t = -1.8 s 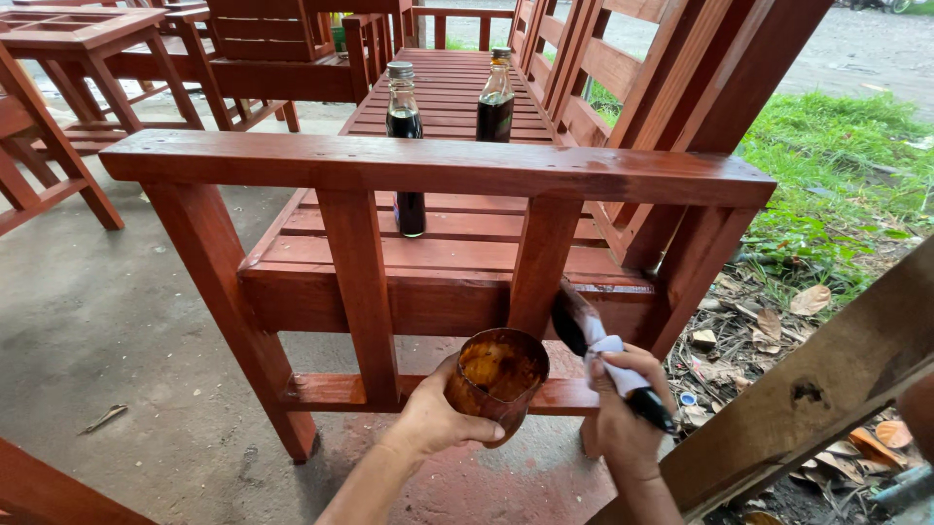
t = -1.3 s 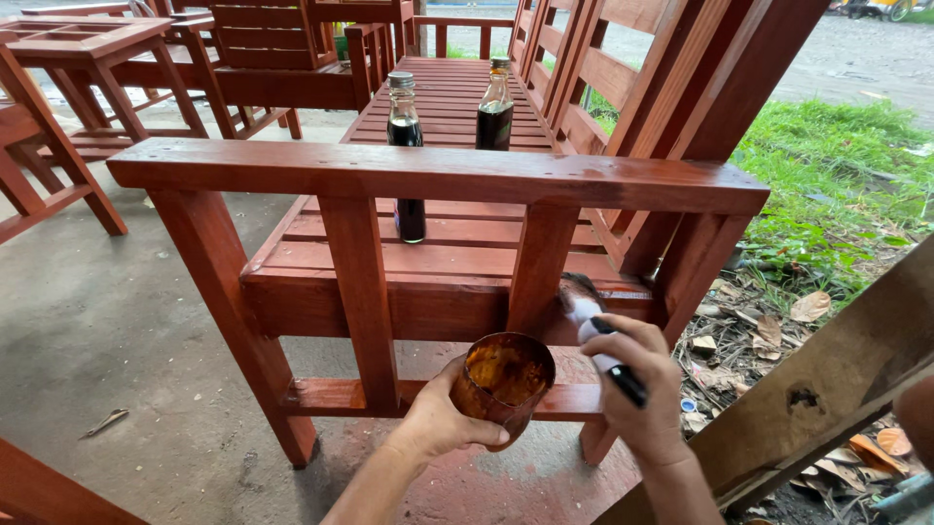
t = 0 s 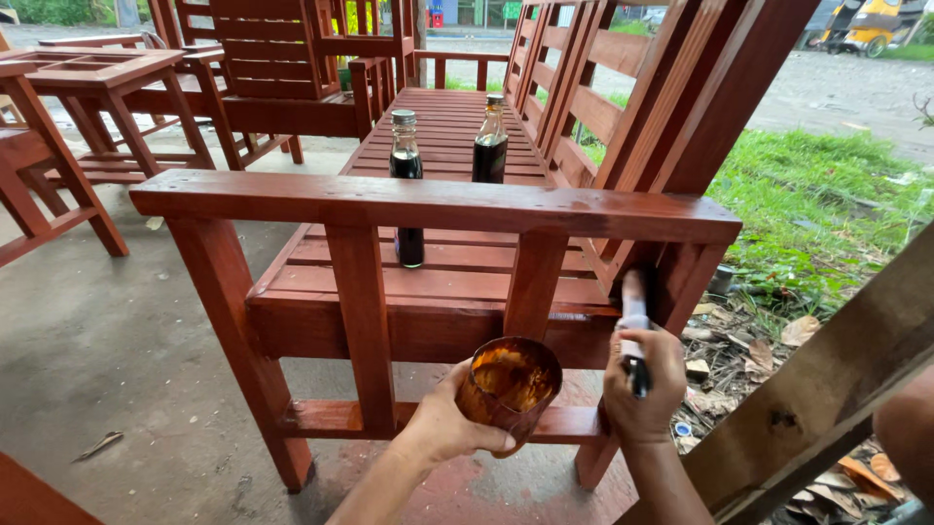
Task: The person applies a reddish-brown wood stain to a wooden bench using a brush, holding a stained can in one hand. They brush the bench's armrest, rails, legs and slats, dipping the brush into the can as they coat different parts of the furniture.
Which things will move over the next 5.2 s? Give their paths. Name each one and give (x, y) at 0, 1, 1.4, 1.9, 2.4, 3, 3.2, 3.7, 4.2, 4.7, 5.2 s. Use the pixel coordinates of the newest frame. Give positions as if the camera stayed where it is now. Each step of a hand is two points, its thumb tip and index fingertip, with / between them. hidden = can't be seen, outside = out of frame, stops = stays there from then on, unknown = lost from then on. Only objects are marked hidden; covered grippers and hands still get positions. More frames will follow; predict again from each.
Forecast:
stained can: (509, 391) (516, 383) (512, 381) (503, 381) (510, 378) (517, 381) (516, 382) (499, 381) (504, 380) (519, 380) (539, 381)
paintbrush with black handle: (635, 330) (630, 307) (682, 304) (645, 322) (669, 300) (645, 306) (601, 315) (606, 285) (608, 322) (625, 289) (634, 284)
left hand: (509, 443)/(489, 360) (513, 437)/(497, 353) (511, 438)/(488, 353) (501, 437)/(480, 355) (508, 435)/(485, 355) (515, 435)/(497, 355) (517, 435)/(497, 356) (499, 435)/(476, 355) (502, 436)/(482, 354) (516, 436)/(498, 353) (537, 434)/(518, 352)
right hand: (620, 332)/(631, 330) (628, 321)/(616, 314) (661, 308)/(669, 304) (651, 319)/(642, 320) (668, 314)/(661, 306) (654, 307)/(642, 301) (601, 323)/(587, 317) (607, 289)/(595, 285) (594, 339)/(582, 327) (613, 315)/(604, 311) (616, 293)/(613, 295)

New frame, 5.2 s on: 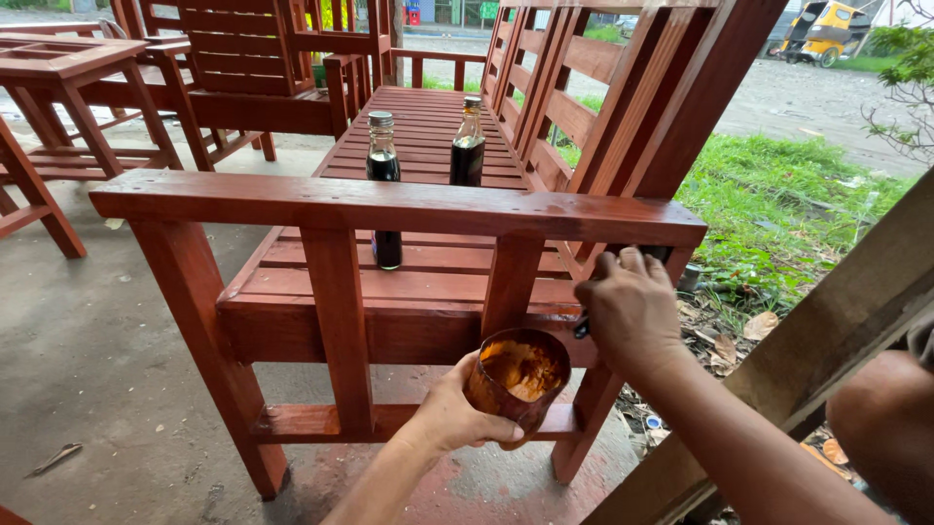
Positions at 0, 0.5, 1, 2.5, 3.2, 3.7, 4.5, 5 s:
stained can: (518, 382) (504, 381) (507, 378) (525, 420) (474, 416) (466, 411) stops
paintbrush with black handle: (609, 287) (590, 332) (630, 304) (602, 413) (617, 400) (574, 401) (600, 424) (582, 419)
left hand: (516, 434)/(497, 353) (502, 436)/(485, 352) (511, 430)/(494, 350) (522, 469)/(501, 388) (468, 469)/(445, 390) (460, 462)/(443, 387) (464, 461)/(443, 386) (470, 457)/(451, 384)
right hand: (592, 296)/(589, 298) (589, 358)/(577, 338) (617, 306)/(627, 298) (597, 431)/(604, 419) (607, 407)/(621, 410) (557, 415)/(569, 410) (579, 433)/(589, 431) (571, 436)/(581, 431)

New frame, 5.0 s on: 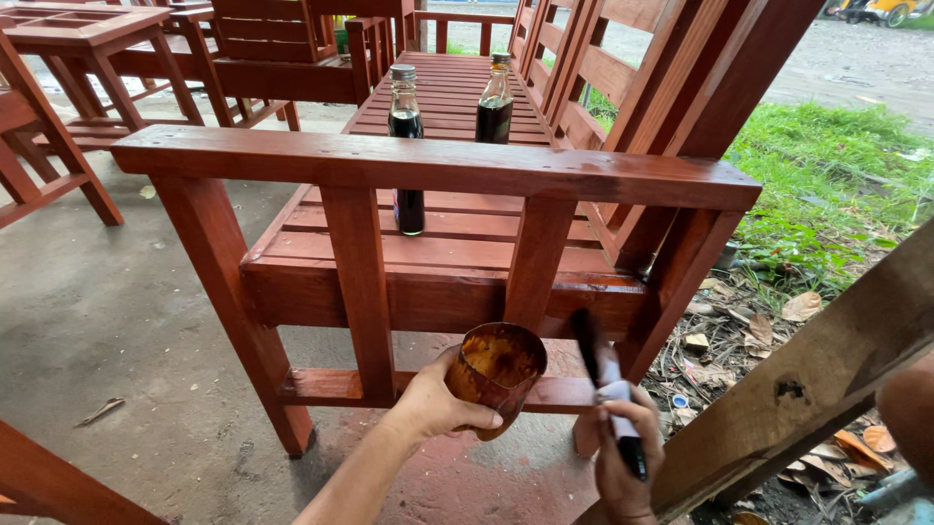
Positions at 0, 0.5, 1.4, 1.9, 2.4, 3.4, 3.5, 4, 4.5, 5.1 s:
stained can: (496, 376) (486, 371) (497, 373) (502, 374) (517, 371) (506, 359) (506, 361) (512, 358) (504, 359) (503, 358)
paintbrush with black handle: (611, 391) (597, 395) (619, 396) (652, 393) (625, 400) (652, 388) (658, 393) (625, 357) (615, 363) (585, 410)
left hand: (494, 424)/(475, 352) (485, 418)/(464, 348) (498, 424)/(472, 348) (499, 423)/(480, 355) (516, 423)/(496, 350) (506, 409)/(483, 336) (507, 410)/(482, 337) (513, 410)/(489, 334) (506, 409)/(480, 334) (507, 410)/(477, 336)
right hand: (600, 408)/(611, 403) (584, 412)/(592, 407) (605, 410)/(614, 405) (635, 393)/(647, 394) (604, 412)/(616, 408) (636, 394)/(648, 395) (641, 393)/(653, 396) (615, 367)/(627, 364) (603, 378)/(615, 374) (586, 421)/(596, 416)

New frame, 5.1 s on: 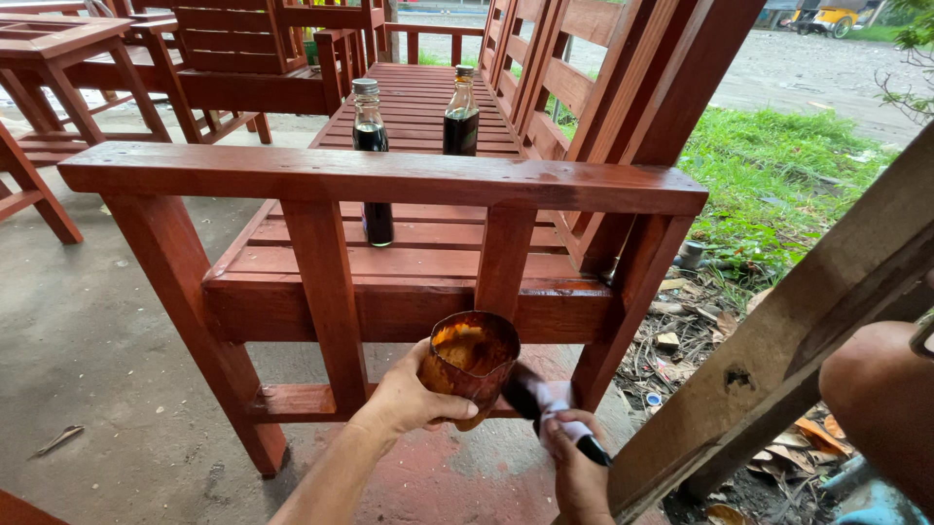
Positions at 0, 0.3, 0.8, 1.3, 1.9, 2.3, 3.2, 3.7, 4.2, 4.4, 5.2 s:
stained can: (468, 365) (472, 371) (461, 373) (474, 374) (472, 378) (478, 375) (477, 381) (483, 379) (491, 380) (493, 377) (524, 397)
paintbrush with black handle: (555, 413) (537, 419) (570, 392) (548, 402) (552, 400) (564, 408) (548, 387) (547, 397) (566, 389) (561, 406) (618, 354)
left hand: (472, 417)/(443, 344) (474, 420)/(451, 352) (460, 423)/(442, 359) (472, 424)/(449, 357) (471, 425)/(449, 356) (478, 421)/(456, 354) (476, 429)/(453, 361) (484, 426)/(462, 354) (490, 427)/(471, 362) (493, 424)/(474, 360) (525, 449)/(498, 366)
right hand: (555, 424)/(565, 419) (530, 419)/(535, 417) (562, 396)/(562, 387) (537, 395)/(541, 394) (543, 409)/(548, 400) (553, 430)/(549, 412) (540, 405)/(535, 391) (541, 414)/(531, 403) (549, 421)/(549, 417) (545, 439)/(541, 431) (611, 378)/(617, 368)

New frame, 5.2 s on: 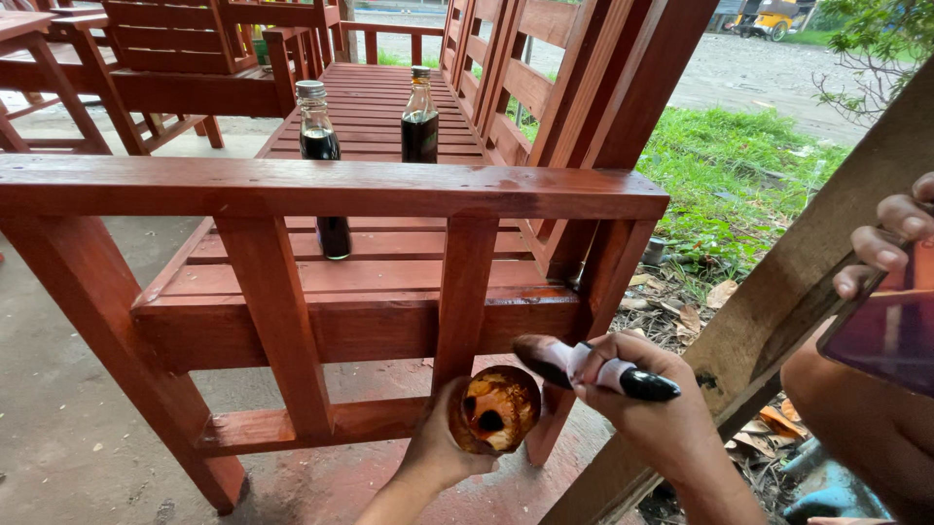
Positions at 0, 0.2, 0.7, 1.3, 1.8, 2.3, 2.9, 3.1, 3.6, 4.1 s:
stained can: (495, 411) (496, 411) (504, 399) (504, 404) (489, 407) (467, 411) (460, 408) (458, 407) (466, 406) (467, 404)
paintbrush with black handle: (588, 366) (548, 402) (526, 429) (548, 404) (600, 356) (553, 411) (525, 396) (514, 406) (521, 406) (588, 362)
left hand: (498, 467)/(466, 380) (502, 463)/(478, 377) (513, 450)/(493, 369) (517, 457)/(496, 389) (489, 462)/(456, 394) (466, 462)/(447, 393) (460, 462)/(438, 385) (457, 461)/(438, 383) (464, 461)/(444, 386) (467, 458)/(448, 385)
right hand: (582, 392)/(588, 381) (555, 427)/(553, 416) (520, 439)/(514, 431) (541, 424)/(542, 408) (577, 359)/(594, 360) (543, 443)/(547, 419) (514, 424)/(503, 411) (514, 420)/(496, 411) (519, 419)/(512, 409) (567, 360)/(578, 357)

